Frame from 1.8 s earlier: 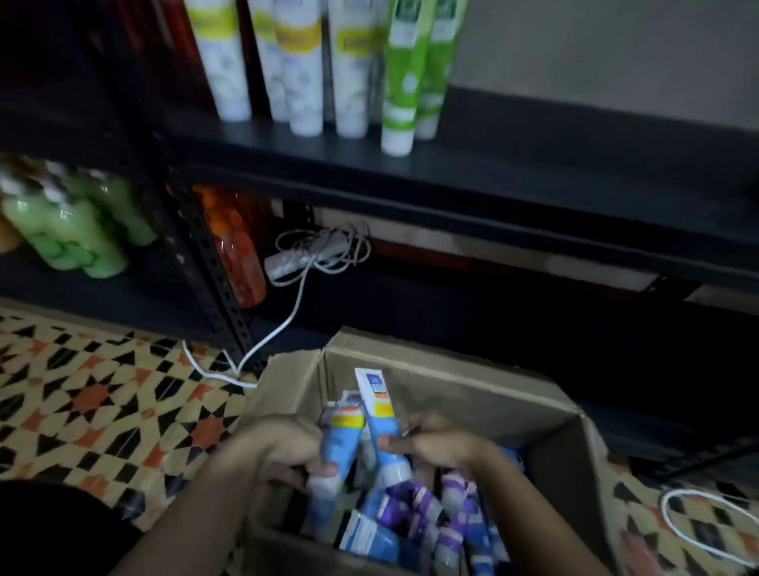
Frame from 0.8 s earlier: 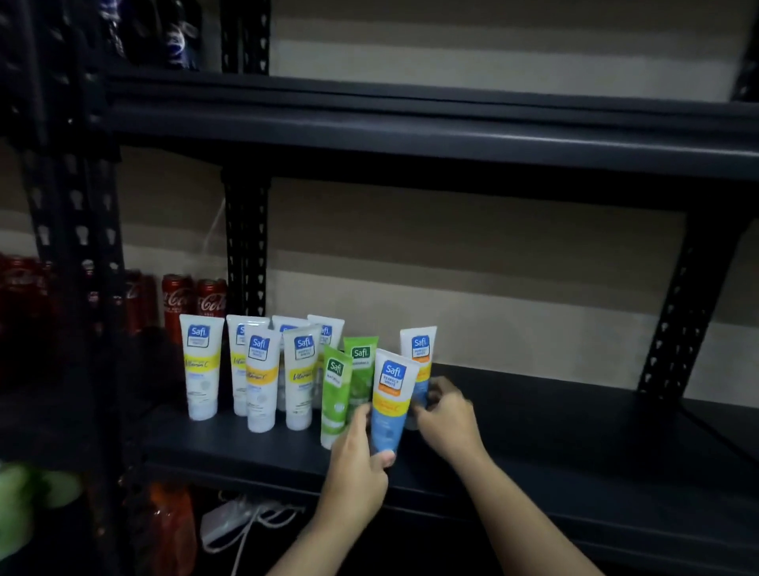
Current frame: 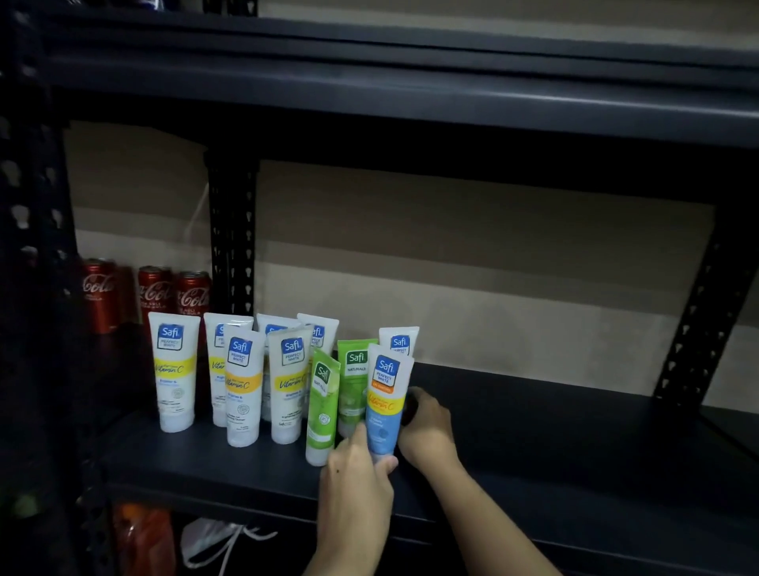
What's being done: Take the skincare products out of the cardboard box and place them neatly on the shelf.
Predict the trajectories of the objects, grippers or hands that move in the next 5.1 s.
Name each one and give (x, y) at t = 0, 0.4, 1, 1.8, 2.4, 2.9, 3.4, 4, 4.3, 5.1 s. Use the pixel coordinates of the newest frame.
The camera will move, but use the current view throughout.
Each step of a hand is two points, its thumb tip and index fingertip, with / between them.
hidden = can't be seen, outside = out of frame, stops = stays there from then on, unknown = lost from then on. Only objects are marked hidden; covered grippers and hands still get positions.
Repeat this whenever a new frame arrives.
white and light blue tube with yellow band: hidden hidden hidden hidden outside outside outside outside outside (452, 431)
white and light blue tube with yellow band: hidden hidden hidden hidden outside outside outside outside outside (496, 414)
left hand: (397, 451)/(373, 419) (389, 444)/(369, 416) (390, 444)/(368, 419) (372, 527)/(360, 474) outside outside outside outside outside (454, 410)/(451, 369)
right hand: (391, 416)/(396, 397) (390, 411)/(393, 392) (386, 409)/(388, 396) (437, 516)/(428, 478) outside outside outside outside outside (507, 354)/(514, 373)

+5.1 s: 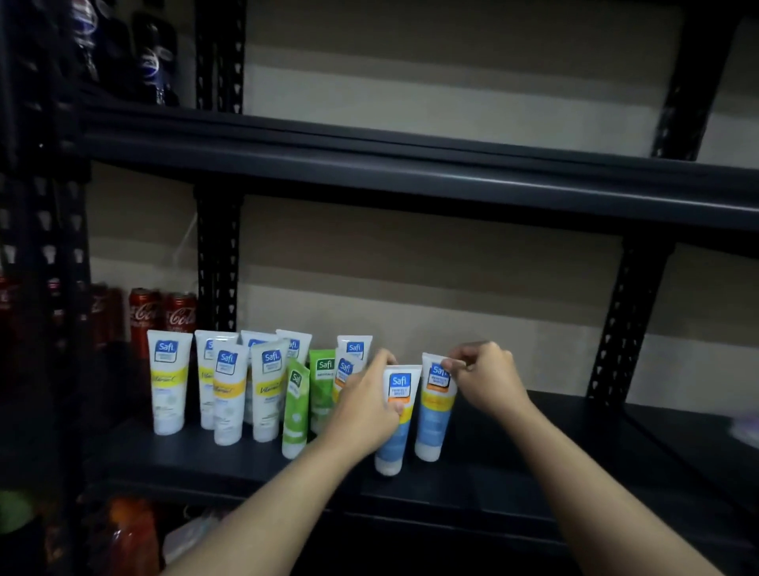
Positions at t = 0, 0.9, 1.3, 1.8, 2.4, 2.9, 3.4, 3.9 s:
white and light blue tube with yellow band: (396, 418) (379, 404) (373, 397) (374, 395) (373, 393) (372, 421) stops
white and light blue tube with yellow band: (435, 406) (404, 394) (398, 385) (397, 383) (396, 382) (398, 369) stops
left hand: (401, 404)/(399, 372) (386, 358)/(389, 342) (386, 359)/(388, 345) (385, 358)/(387, 346) (376, 356)/(386, 348) (387, 345)/(392, 327) outside outside
right hand: (447, 360)/(452, 374) (410, 350)/(407, 351) (404, 345)/(403, 343) (399, 344)/(396, 344) (401, 343)/(394, 342) (424, 349)/(419, 332) outside outside

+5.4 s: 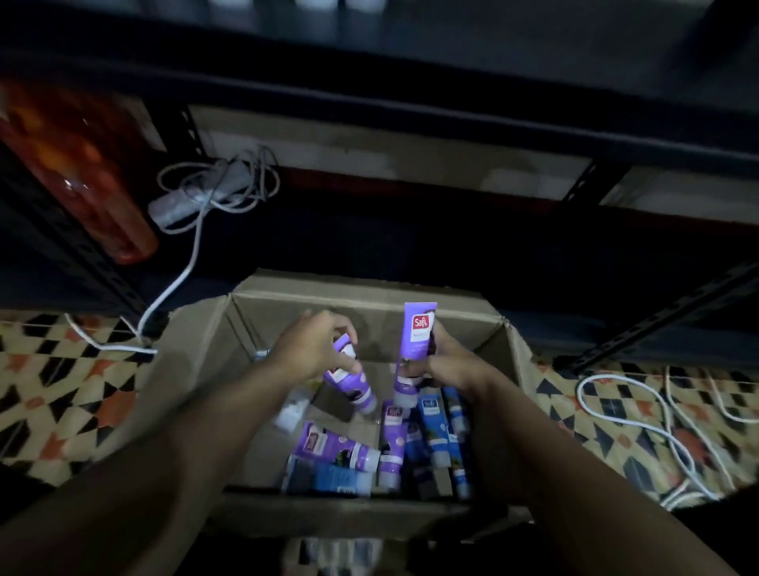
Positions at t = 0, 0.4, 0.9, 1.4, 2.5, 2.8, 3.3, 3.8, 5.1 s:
purple Safi tube: (350, 374) (389, 177) outside outside outside outside outside stops
purple Safi tube: (414, 350) (488, 171) outside outside outside outside outside stops
dark blue Safi tube: (434, 425) (434, 425) (434, 425) (434, 425) (434, 425) (434, 425) (434, 425) (434, 425) (419, 406)
dark blue Safi tube: (454, 410) (454, 410) (454, 410) (454, 410) (454, 410) (454, 410) (454, 410) (454, 410) (432, 386)
left hand: (363, 374)/(354, 350) (394, 115)/(402, 84) outside outside outside outside outside (393, 309)/(399, 309) (414, 406)/(415, 412)
right hand: (403, 375)/(405, 335) (503, 126)/(485, 126) outside outside outside outside outside (473, 300)/(465, 284) (433, 407)/(450, 375)

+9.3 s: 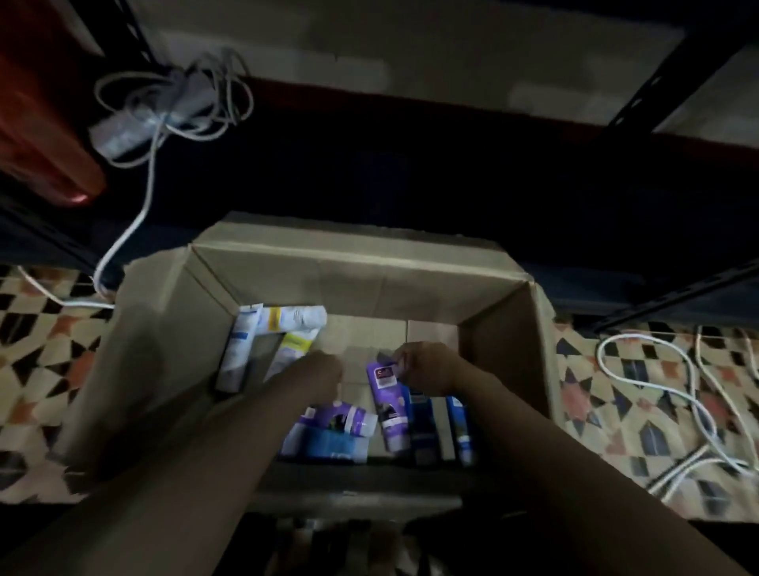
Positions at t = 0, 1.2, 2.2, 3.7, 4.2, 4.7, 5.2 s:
purple Safi tube: (342, 418) (351, 419) outside hidden hidden hidden hidden
purple Safi tube: (388, 404) (395, 408) outside hidden hidden hidden hidden
left hand: (331, 384)/(337, 383) (339, 401)/(307, 387) outside unknown
right hand: (399, 372)/(396, 361) (390, 370)/(392, 369) outside unknown

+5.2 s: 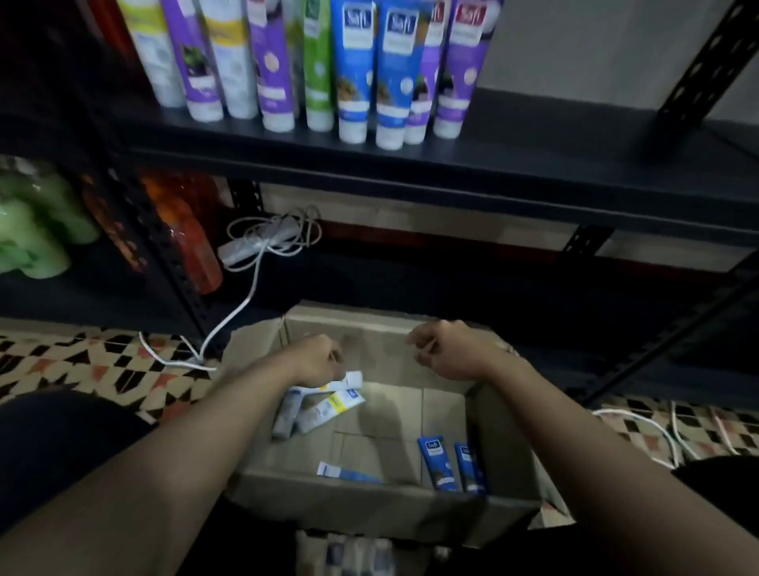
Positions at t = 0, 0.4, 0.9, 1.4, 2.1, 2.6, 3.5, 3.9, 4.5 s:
dark blue Safi tube: (436, 463) (436, 463) (437, 462) (440, 466) (415, 310) outside (479, 47) (477, 52) (474, 54)
dark blue Safi tube: (468, 468) (468, 468) hidden hidden (471, 313) outside (510, 52) (511, 46) (514, 41)
left hand: (341, 372)/(343, 366) (408, 420)/(404, 427) (440, 459)/(419, 451) (445, 463)/(434, 448) (414, 296)/(409, 298) outside (506, 11)/outside (518, 2)/outside (510, 12)/outside
right hand: (417, 353)/(407, 340) (453, 425)/(451, 419) (457, 454)/(461, 433) (468, 444)/(465, 438) (468, 295)/(477, 284) outside (509, 9)/(504, 22) (521, 15)/(513, 30) (521, 10)/(512, 23)

